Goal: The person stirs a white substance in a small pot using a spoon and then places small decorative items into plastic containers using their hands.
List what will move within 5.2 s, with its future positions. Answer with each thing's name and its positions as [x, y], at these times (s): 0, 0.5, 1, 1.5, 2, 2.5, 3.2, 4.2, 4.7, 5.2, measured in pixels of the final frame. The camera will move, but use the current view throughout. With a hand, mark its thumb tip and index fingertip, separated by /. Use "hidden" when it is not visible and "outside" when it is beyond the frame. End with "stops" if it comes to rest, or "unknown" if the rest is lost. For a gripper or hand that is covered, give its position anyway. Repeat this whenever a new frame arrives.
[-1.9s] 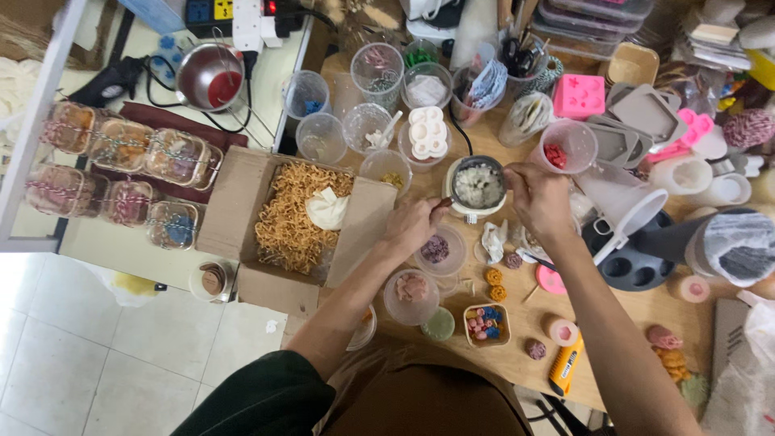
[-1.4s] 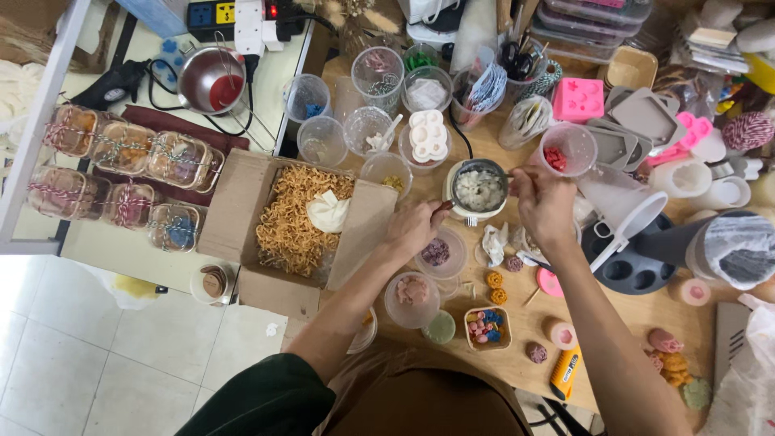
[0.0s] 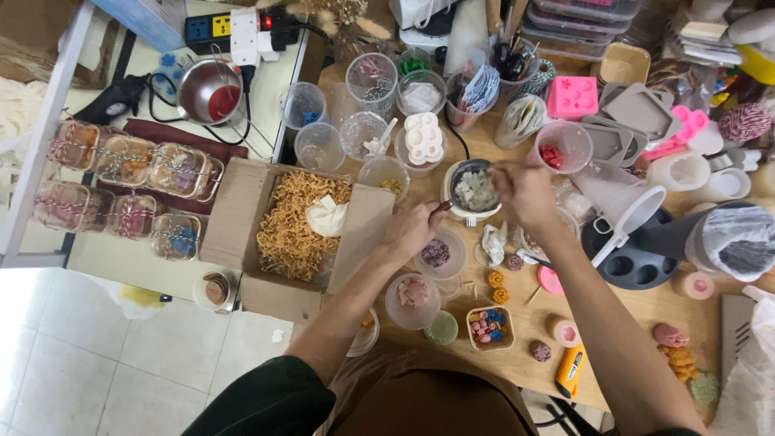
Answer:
metal spoon: [487, 177] [488, 185] [487, 186] [499, 186] [494, 188] [497, 179] [502, 189] [489, 185] [486, 191] [497, 197]
right hand: [497, 173]/[492, 169] [500, 185]/[494, 181] [492, 187]/[491, 184] [504, 182]/[504, 184] [504, 183]/[506, 189] [512, 177]/[506, 175] [509, 172]/[510, 187] [498, 186]/[494, 181] [488, 195]/[488, 193] [506, 199]/[503, 196]

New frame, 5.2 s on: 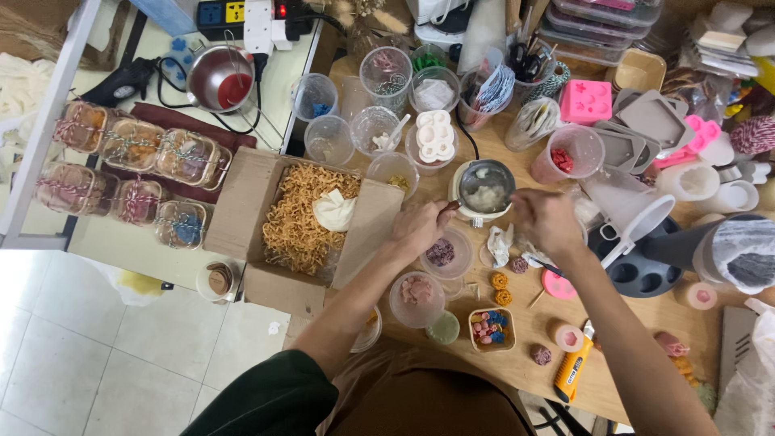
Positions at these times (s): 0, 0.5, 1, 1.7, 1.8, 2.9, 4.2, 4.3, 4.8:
metal spoon: [507, 197] [511, 185] [506, 182] [498, 196] [485, 187] [486, 183] [511, 185] [501, 203] [495, 202]
right hand: [516, 199]/[513, 197] [520, 187]/[516, 186] [515, 183]/[514, 181] [503, 201]/[502, 199] [491, 188]/[489, 183] [499, 182]/[495, 178] [523, 188]/[520, 189] [506, 208]/[505, 205] [504, 210]/[500, 204]

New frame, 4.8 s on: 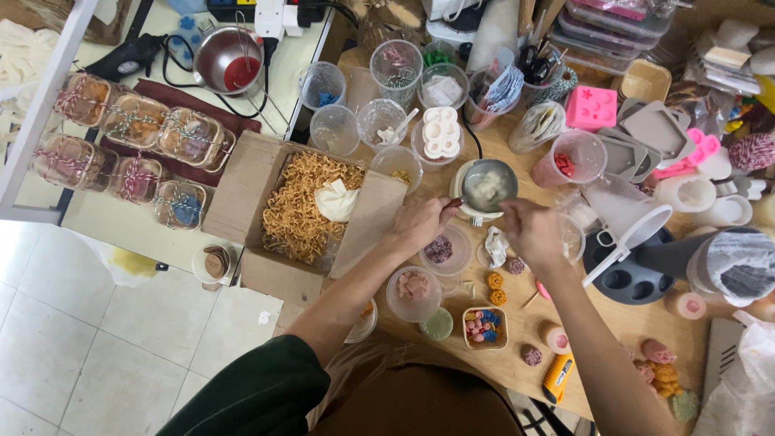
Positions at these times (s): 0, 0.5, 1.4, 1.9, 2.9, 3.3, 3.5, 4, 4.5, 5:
metal spoon: [500, 202] [504, 203] [516, 189] [513, 188] [516, 189] [515, 176] [505, 207] [521, 186] [516, 175] [515, 174]
right hand: [509, 211]/[505, 205] [513, 210]/[510, 205] [524, 193]/[522, 191] [518, 193]/[517, 189] [522, 195]/[522, 189] [525, 178]/[521, 177] [512, 210]/[509, 208] [539, 187]/[537, 185] [529, 169]/[526, 167] [524, 174]/[522, 172]

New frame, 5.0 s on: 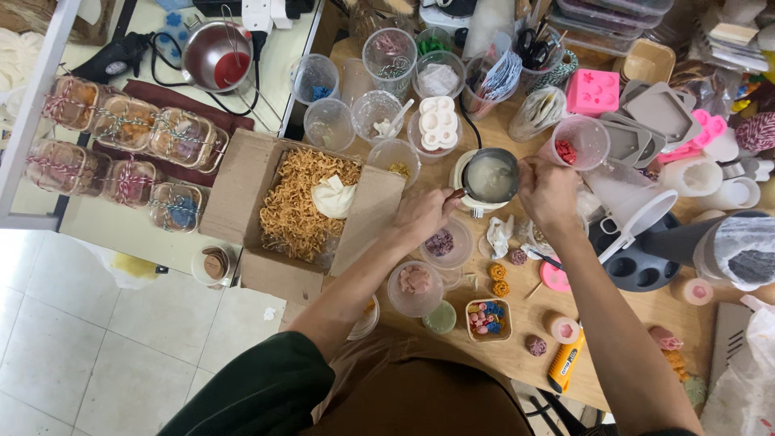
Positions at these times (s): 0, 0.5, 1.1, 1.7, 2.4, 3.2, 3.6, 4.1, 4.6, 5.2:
metal spoon: [516, 165] [517, 168] [511, 176] [513, 159] [506, 156] [500, 159] [509, 175] [505, 177] [507, 177] [514, 166]
right hand: [526, 165]/[523, 163] [529, 166]/[527, 166] [520, 179]/[518, 175] [526, 151]/[522, 151] [512, 145]/[510, 144] [507, 149]/[503, 149] [523, 170]/[519, 173] [531, 170]/[524, 174] [525, 176]/[521, 177] [527, 159]/[520, 155]

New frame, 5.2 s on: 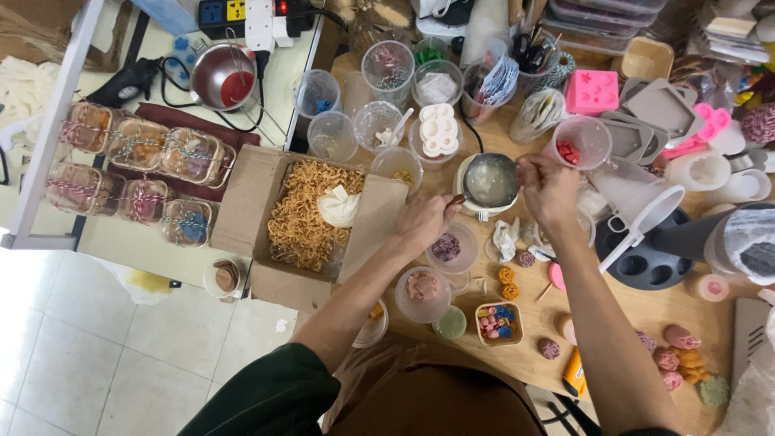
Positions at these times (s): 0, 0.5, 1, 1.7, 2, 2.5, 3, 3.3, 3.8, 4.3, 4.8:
metal spoon: [513, 170] [506, 175] [502, 176] [514, 181] [511, 182] [519, 172] [493, 182] [508, 182] [474, 197] [481, 189] [482, 197]
right hand: [526, 162]/[519, 159] [522, 167]/[518, 169] [522, 168]/[519, 170] [533, 177]/[524, 177] [529, 175]/[523, 176] [535, 163]/[528, 170] [515, 177]/[506, 179] [526, 184]/[522, 178] [484, 205]/[482, 199] [496, 200]/[492, 193] [499, 208]/[494, 201]

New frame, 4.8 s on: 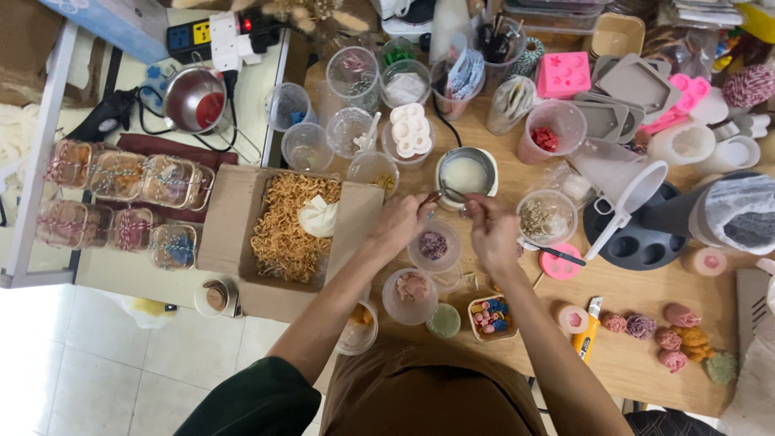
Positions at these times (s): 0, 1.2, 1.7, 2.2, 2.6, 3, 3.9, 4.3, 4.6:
metal spoon: [457, 194] [470, 195] [488, 175] [470, 192] [464, 196] [463, 202] [467, 178] [471, 189] [461, 184]
right hand: [474, 202]/[469, 196] [482, 205]/[471, 200] [499, 182]/[494, 174] [482, 199]/[475, 193] [482, 202]/[475, 194] [480, 207]/[472, 200] [494, 171]/[485, 171] [491, 180]/[487, 182] [486, 164]/[480, 169]

